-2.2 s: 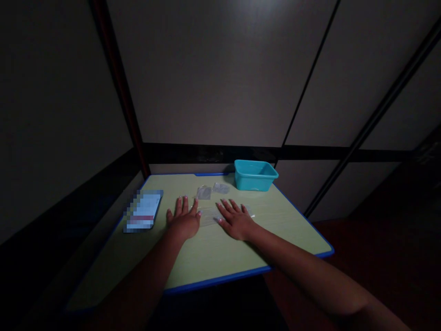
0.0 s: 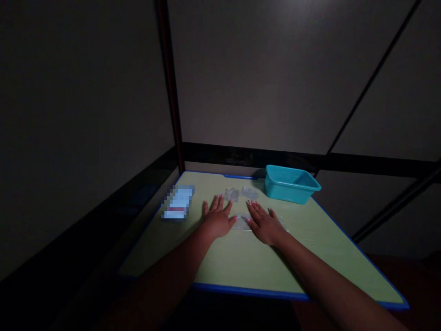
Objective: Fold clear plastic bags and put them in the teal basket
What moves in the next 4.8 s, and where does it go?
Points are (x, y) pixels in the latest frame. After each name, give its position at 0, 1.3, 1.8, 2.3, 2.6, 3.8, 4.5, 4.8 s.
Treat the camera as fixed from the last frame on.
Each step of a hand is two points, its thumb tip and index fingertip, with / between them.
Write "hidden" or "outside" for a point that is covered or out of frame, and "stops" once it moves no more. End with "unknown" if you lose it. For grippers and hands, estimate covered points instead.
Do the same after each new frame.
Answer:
long clear plastic bag: (241, 222) (241, 222) (241, 222) (241, 222) (241, 222) (254, 221) stops
left hand: (238, 216)/(232, 201) (226, 190)/(218, 202) (183, 174)/(197, 200) (209, 182)/(215, 213) (179, 171)/(191, 194) (248, 237)/(252, 221) (262, 235)/(259, 205) (265, 239)/(259, 214)
right hand: (247, 218)/(248, 203) (294, 190)/(291, 199) (344, 187)/(324, 205) (323, 189)/(308, 214) (338, 188)/(320, 209) (269, 220)/(274, 215) (269, 215)/(272, 217) (267, 211)/(275, 217)

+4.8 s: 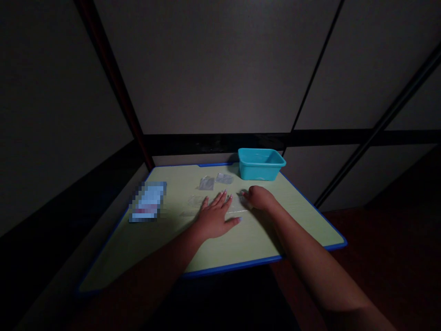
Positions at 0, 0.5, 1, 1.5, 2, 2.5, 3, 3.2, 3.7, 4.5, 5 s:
long clear plastic bag: (229, 205) (229, 204) (222, 204) (225, 204) (225, 203) (223, 203) (224, 204) (228, 205) (229, 204) (227, 197) (224, 192)
left hand: (240, 219)/(234, 197) (238, 216)/(232, 192) (211, 190)/(208, 174) (232, 218)/(228, 198) (231, 216)/(224, 198) (217, 207)/(210, 194) (216, 204)/(207, 188) (231, 217)/(227, 195) (235, 224)/(231, 200) (234, 218)/(230, 197) (229, 205)/(229, 192)
right hand: (242, 193)/(250, 197) (243, 191)/(250, 195) (240, 190)/(247, 194) (240, 193)/(244, 194) (240, 190)/(244, 194) (242, 190)/(246, 194) (242, 185)/(248, 195) (242, 188)/(249, 196) (246, 195)/(245, 192) (240, 188)/(242, 184) (236, 185)/(238, 186)

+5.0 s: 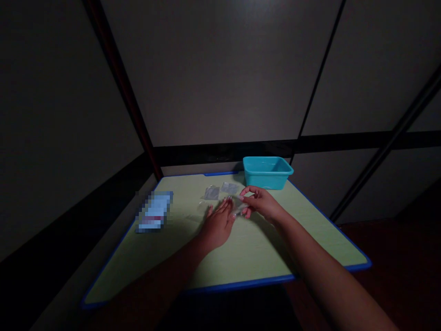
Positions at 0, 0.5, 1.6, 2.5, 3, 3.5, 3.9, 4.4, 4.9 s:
long clear plastic bag: (229, 202) (221, 197) (224, 208) (222, 217) stops
left hand: (233, 216)/(234, 201) (229, 208)/(234, 204) (214, 195)/(219, 192) (214, 201)/(210, 208) (212, 203)/(209, 209) (209, 206)/(206, 209) (207, 208)/(206, 209) stops
right hand: (240, 196)/(242, 196) (235, 211)/(232, 201) (233, 218)/(237, 219) (231, 215)/(236, 216) (230, 214)/(235, 217) (231, 217)/(229, 214) (230, 217)/(230, 215) (232, 218)/(229, 212) (230, 222)/(228, 213)

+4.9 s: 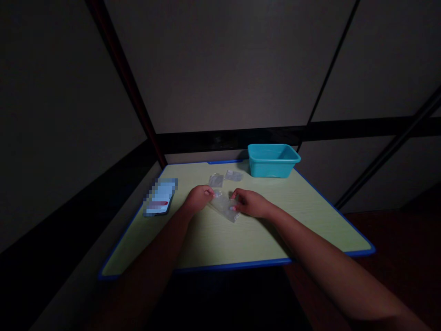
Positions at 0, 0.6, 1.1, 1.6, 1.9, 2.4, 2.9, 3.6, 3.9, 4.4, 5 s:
left hand: (214, 196)/(214, 197) (213, 194)/(213, 196) (210, 193)/(210, 194) (213, 190)/(214, 191) (214, 189)/(214, 191) (206, 182)/(207, 187) (226, 201)/(225, 186) (235, 219)/(233, 192) (236, 220)/(232, 191) unknown
right hand: (234, 209)/(232, 200) (234, 210)/(232, 199) (235, 203)/(233, 196) (234, 203)/(233, 196) (236, 204)/(233, 200) (236, 202)/(233, 199) (237, 202)/(233, 199) (240, 204)/(235, 202) (241, 204)/(235, 201) (235, 203)/(234, 193) (233, 210)/(233, 188)

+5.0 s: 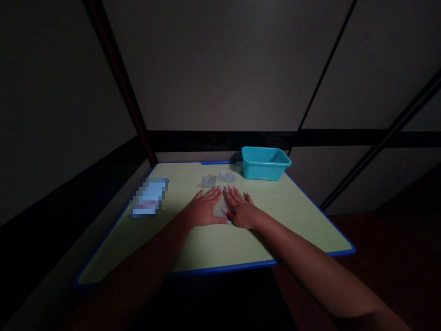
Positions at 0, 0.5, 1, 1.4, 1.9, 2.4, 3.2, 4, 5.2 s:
left hand: (227, 223)/(224, 191) (227, 223)/(224, 191) (228, 224)/(224, 192) (224, 208)/(221, 186) (221, 204)/(223, 190) (220, 204)/(221, 191) (223, 206)/(225, 194) (231, 223)/(227, 194) (223, 208)/(227, 195)
right hand: (225, 212)/(225, 190) (233, 211)/(227, 190) (230, 203)/(228, 187) (232, 203)/(229, 187) (227, 216)/(224, 196) (235, 223)/(225, 207) (240, 238)/(226, 224) (240, 231)/(231, 224) (239, 233)/(228, 219)

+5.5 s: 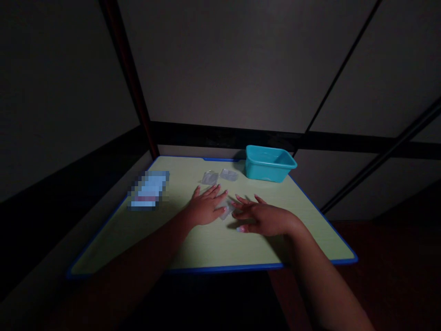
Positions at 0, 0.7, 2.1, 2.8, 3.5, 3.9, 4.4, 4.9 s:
long clear plastic bag: (227, 209) (227, 208) (225, 199) (228, 209) (237, 201) (260, 196) (302, 211) (316, 183)
right hand: (239, 233)/(230, 222) (240, 234)/(228, 218) (243, 188)/(240, 187) (238, 188)/(241, 197) (249, 178)/(247, 185) (267, 178)/(264, 183) (311, 191)/(304, 194) (331, 160)/(324, 170)

